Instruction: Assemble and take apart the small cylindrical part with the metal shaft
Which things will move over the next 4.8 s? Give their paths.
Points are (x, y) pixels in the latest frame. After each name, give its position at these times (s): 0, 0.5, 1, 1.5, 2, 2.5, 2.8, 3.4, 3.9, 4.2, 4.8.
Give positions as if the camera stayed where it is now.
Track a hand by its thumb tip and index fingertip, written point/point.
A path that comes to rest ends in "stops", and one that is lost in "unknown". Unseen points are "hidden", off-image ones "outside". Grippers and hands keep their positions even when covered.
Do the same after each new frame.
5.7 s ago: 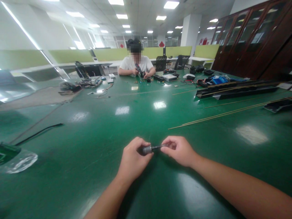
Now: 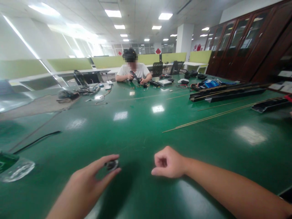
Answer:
small cylindrical part with metal shaft: (112, 165) (151, 157) (149, 154) (145, 148) (145, 149) (145, 152) (145, 154) (148, 156) stops
left hand: (120, 170)/(118, 158) (152, 161)/(153, 148) (154, 158)/(150, 144) (151, 150)/(143, 140) (149, 152)/(147, 144) (149, 154)/(147, 145) (149, 155)/(150, 150) (150, 157)/(153, 152) stops
right hand: (152, 176)/(161, 171) (153, 172)/(161, 162) (153, 169)/(157, 160) (153, 169)/(155, 159) (153, 169)/(154, 161) (154, 158)/(154, 149) (154, 159)/(153, 152) (155, 159)/(153, 155) (155, 159)/(155, 156) stops

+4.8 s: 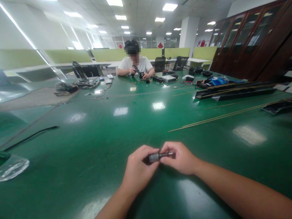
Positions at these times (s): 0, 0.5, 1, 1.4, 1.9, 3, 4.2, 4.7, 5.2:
small cylindrical part with metal shaft: (154, 158) (155, 158) (155, 160) (155, 159) (153, 158) (149, 154) hidden hidden hidden
left hand: (158, 159)/(160, 154) (157, 160)/(160, 154) (158, 161)/(162, 155) (158, 160)/(161, 155) (155, 160)/(158, 154) (152, 156)/(154, 149) unknown
right hand: (163, 161)/(163, 159) (162, 162)/(163, 159) (162, 162)/(164, 159) (162, 161)/(165, 160) (163, 159)/(165, 158) (163, 155)/(167, 153) (167, 138)/(170, 153) (164, 141)/(166, 155) (158, 170)/(161, 164)

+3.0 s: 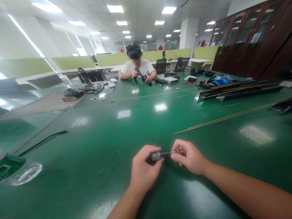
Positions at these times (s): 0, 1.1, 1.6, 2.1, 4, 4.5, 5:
right hand: (171, 156)/(174, 154) (174, 140)/(177, 155) (171, 143)/(174, 157) (166, 172)/(169, 166) (167, 180)/(166, 175) (168, 181)/(167, 175) (169, 153)/(177, 155)

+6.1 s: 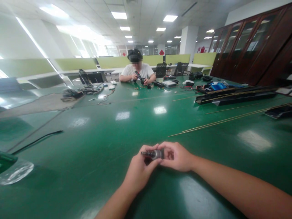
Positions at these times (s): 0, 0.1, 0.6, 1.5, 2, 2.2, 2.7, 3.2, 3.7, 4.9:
small cylindrical part with metal shaft: (156, 155) (155, 154) (155, 158) (148, 157) (151, 158) (152, 157) (152, 158) (152, 157) (150, 156) (142, 150)
left hand: (159, 159)/(156, 151) (159, 159)/(156, 151) (159, 161)/(156, 155) (153, 158)/(153, 154) (154, 159)/(157, 154) (154, 159)/(157, 154) (156, 159)/(156, 155) (155, 159)/(155, 155) (153, 159)/(153, 153) (147, 152)/(144, 147)
right hand: (160, 164)/(157, 152) (161, 164)/(157, 152) (162, 161)/(154, 151) (177, 147)/(177, 147) (162, 160)/(159, 153) (162, 160)/(158, 156) (161, 160)/(158, 157) (161, 159)/(158, 157) (160, 160)/(160, 155) (161, 155)/(162, 153)

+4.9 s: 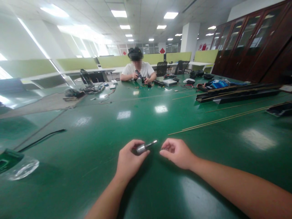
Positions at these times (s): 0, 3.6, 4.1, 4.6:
right hand: (160, 153)/(162, 151) (158, 182)/(159, 175) (158, 182)/(159, 175) (158, 176)/(159, 171)

